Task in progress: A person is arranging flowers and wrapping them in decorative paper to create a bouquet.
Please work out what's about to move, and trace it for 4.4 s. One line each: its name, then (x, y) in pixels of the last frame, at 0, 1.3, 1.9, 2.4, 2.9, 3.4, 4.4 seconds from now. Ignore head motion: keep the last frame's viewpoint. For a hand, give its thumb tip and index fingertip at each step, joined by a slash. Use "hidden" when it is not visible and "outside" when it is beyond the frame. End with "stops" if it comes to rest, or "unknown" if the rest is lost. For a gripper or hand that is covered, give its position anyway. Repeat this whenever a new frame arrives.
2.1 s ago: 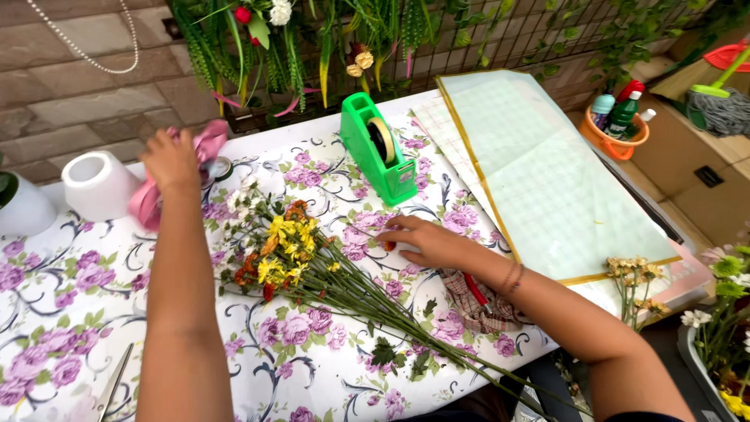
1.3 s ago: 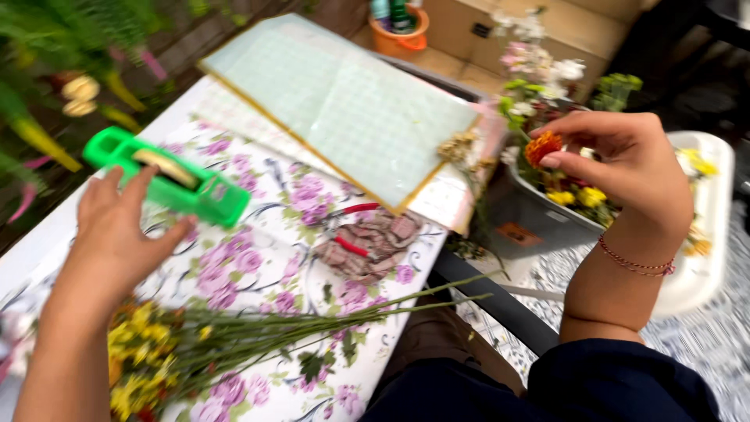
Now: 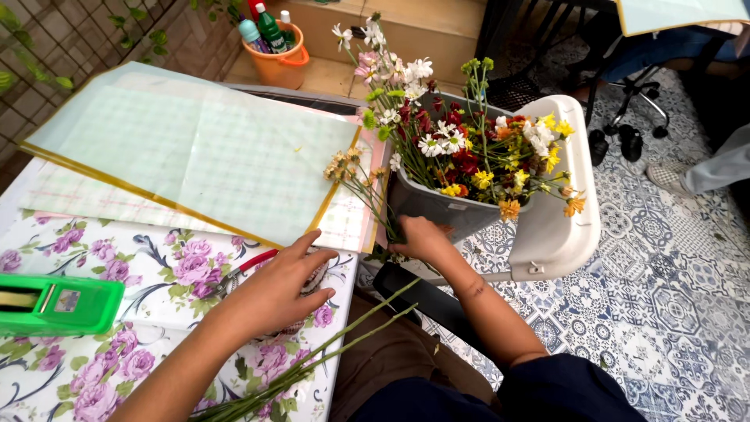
wilted beige flower sprig: (357, 182) (617, 97) (481, 97) stops
mint gold-edged wrapping sheet: (193, 147) (186, 143) (187, 144) (160, 142) (168, 155) (158, 174) (13, 171)
white plaid wrapping sheet: (129, 205) (129, 205) (127, 205) (122, 211) (108, 216) (104, 216) (61, 217)
pink wrapping sheet: (375, 176) (375, 176) (375, 176) (375, 176) (375, 176) (353, 162) (210, 89)
translucent blush gold-edged wrapping sheet: hidden hidden hidden hidden hidden (349, 224) (296, 166)
left hand: (328, 298)/(333, 258) (294, 260)/(291, 228) (267, 215)/(270, 207) (242, 207)/(245, 168) (269, 216)/(286, 197) (308, 225)/(296, 198) (190, 174)/(189, 144)
right hand: (397, 252)/(407, 227) (489, 158)/(496, 168) (428, 207)/(446, 204) (358, 228)/(335, 225) (346, 186)/(339, 159) (358, 210)/(350, 212) (349, 198)/(351, 196)

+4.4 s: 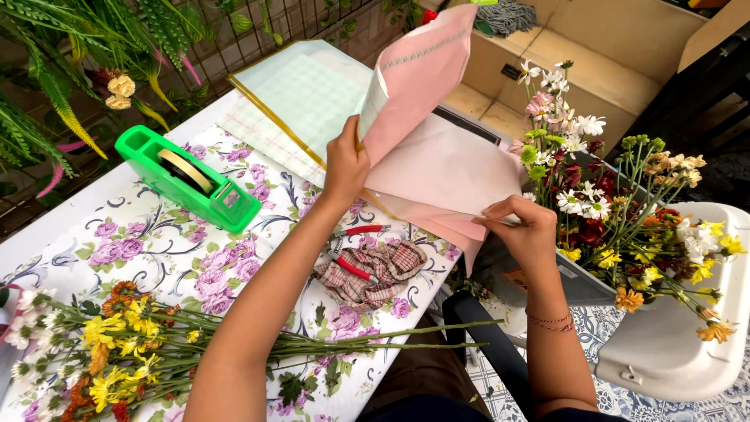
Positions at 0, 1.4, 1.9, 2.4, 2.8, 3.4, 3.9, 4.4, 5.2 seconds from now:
mint gold-edged wrapping sheet: (307, 96) outside stops
white plaid wrapping sheet: (270, 138) (457, 255) stops
pink wrapping sheet: (416, 82) hidden (445, 374) stops
translucent blush gold-edged wrapping sheet: (445, 170) (553, 183) (306, 121) (135, 319) (178, 413) (150, 351) (153, 342) (172, 345) (150, 375)
left hand: (356, 143)/(368, 119) (378, 160)/(379, 150) (136, 149)/(110, 144) outside outside outside outside outside outside

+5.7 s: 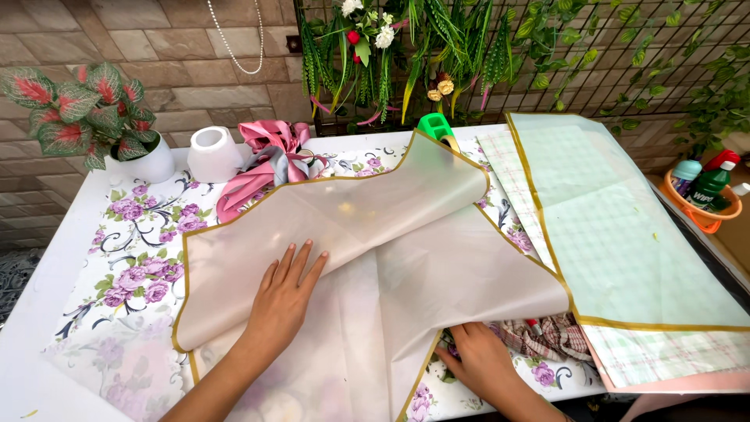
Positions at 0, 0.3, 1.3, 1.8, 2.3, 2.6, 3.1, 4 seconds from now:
translucent blush gold-edged wrapping sheet: (375, 250) (384, 242) (483, 201) (432, 239) (410, 281) (426, 286) (458, 320) (426, 292)
yellow, white and orange flower bouquet: hidden hidden (515, 244) (501, 235) (478, 220) (456, 205) (423, 206) (613, 185)
left hand: (300, 293)/(323, 256) (304, 287)/(334, 264) (261, 245)/(258, 233) (248, 301)/(232, 286) outside/(395, 367) (457, 419)/(443, 367) (485, 404)/(471, 362) (318, 290)/(295, 257)
right hand: (438, 351)/(447, 321) (460, 332)/(465, 314) (615, 303)/(606, 281) unknown

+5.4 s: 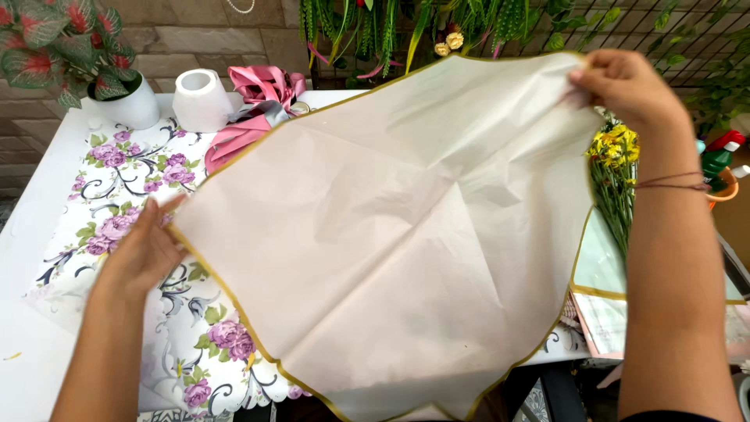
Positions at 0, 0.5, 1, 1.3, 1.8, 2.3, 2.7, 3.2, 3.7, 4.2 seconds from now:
translucent blush gold-edged wrapping sheet: (428, 217) (455, 169) (396, 44) (380, 206) (393, 272) (376, 244) (374, 253) (364, 267) (362, 270) (391, 266)
brown plaid cloth: (568, 314) (568, 314) (568, 314) (568, 314) hidden hidden hidden (571, 292) (562, 285) (683, 203)
left hand: (165, 199)/(182, 190) (218, 169)/(227, 169) (58, 108)/(44, 66) (148, 276)/(152, 240) (155, 362)/(236, 316) (195, 345)/(169, 362) (196, 322)/(179, 340) (354, 384)/(356, 334) (368, 391)/(395, 340) (397, 379)/(421, 339)

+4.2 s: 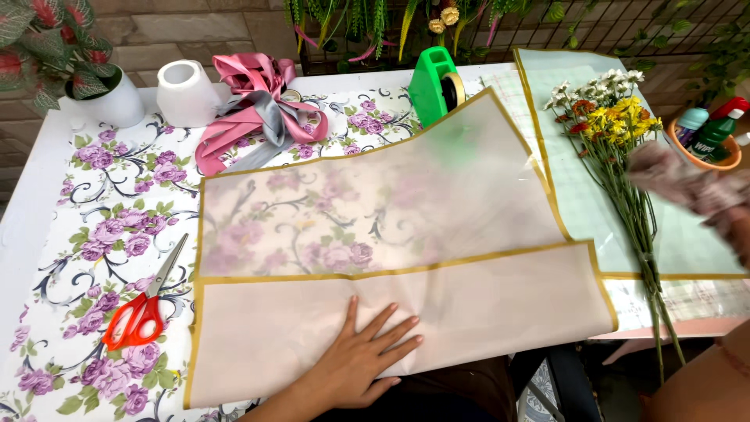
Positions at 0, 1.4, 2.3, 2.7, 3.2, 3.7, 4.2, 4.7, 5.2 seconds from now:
translucent blush gold-edged wrapping sheet: (387, 264) (367, 263) (379, 256) (387, 254) (387, 268) (382, 253) (390, 244) (389, 273) (405, 306)
yellow, white and orange flower bouquet: (612, 158) (612, 158) (612, 158) (612, 158) (620, 153) (643, 122) (615, 112) (584, 140) (419, 218)
brown plaid cloth: (686, 185) (102, 287) stops
left hand: (397, 378)/(420, 337) (117, 267)/(58, 293) (373, 352)/(393, 320) (376, 351)/(395, 318) (398, 373)/(415, 332) (412, 360)/(415, 303) (446, 349)/(438, 292) (389, 373)/(388, 374) outside
right hand: (677, 202)/(669, 191) (452, 269)/(449, 273) (582, 278)/(584, 232) (549, 230)/(560, 210) (602, 201)/(628, 178) (650, 206)/(666, 210) (625, 228)/(629, 217) (605, 240)/(603, 230) (465, 280)/(467, 257)

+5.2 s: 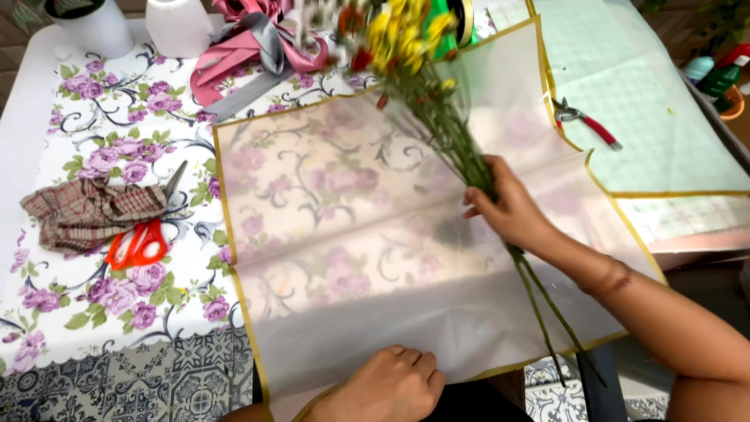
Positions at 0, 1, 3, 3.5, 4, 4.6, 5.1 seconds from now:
translucent blush gold-edged wrapping sheet: (410, 223) (427, 218) (495, 88) (504, 100) (450, 160) (444, 190) (435, 212)
yellow, white and orange flower bouquet: (428, 100) (414, 132) hidden hidden hidden (417, 91) (377, 135)
left hand: (435, 389)/(420, 392) (356, 403)/(368, 393) (300, 119)/(311, 127) (284, 176)/(303, 185) (315, 220)/(325, 210) (391, 299)/(410, 297) (366, 301)/(369, 302)
right hand: (472, 190)/(474, 167) (463, 204)/(468, 183) unknown

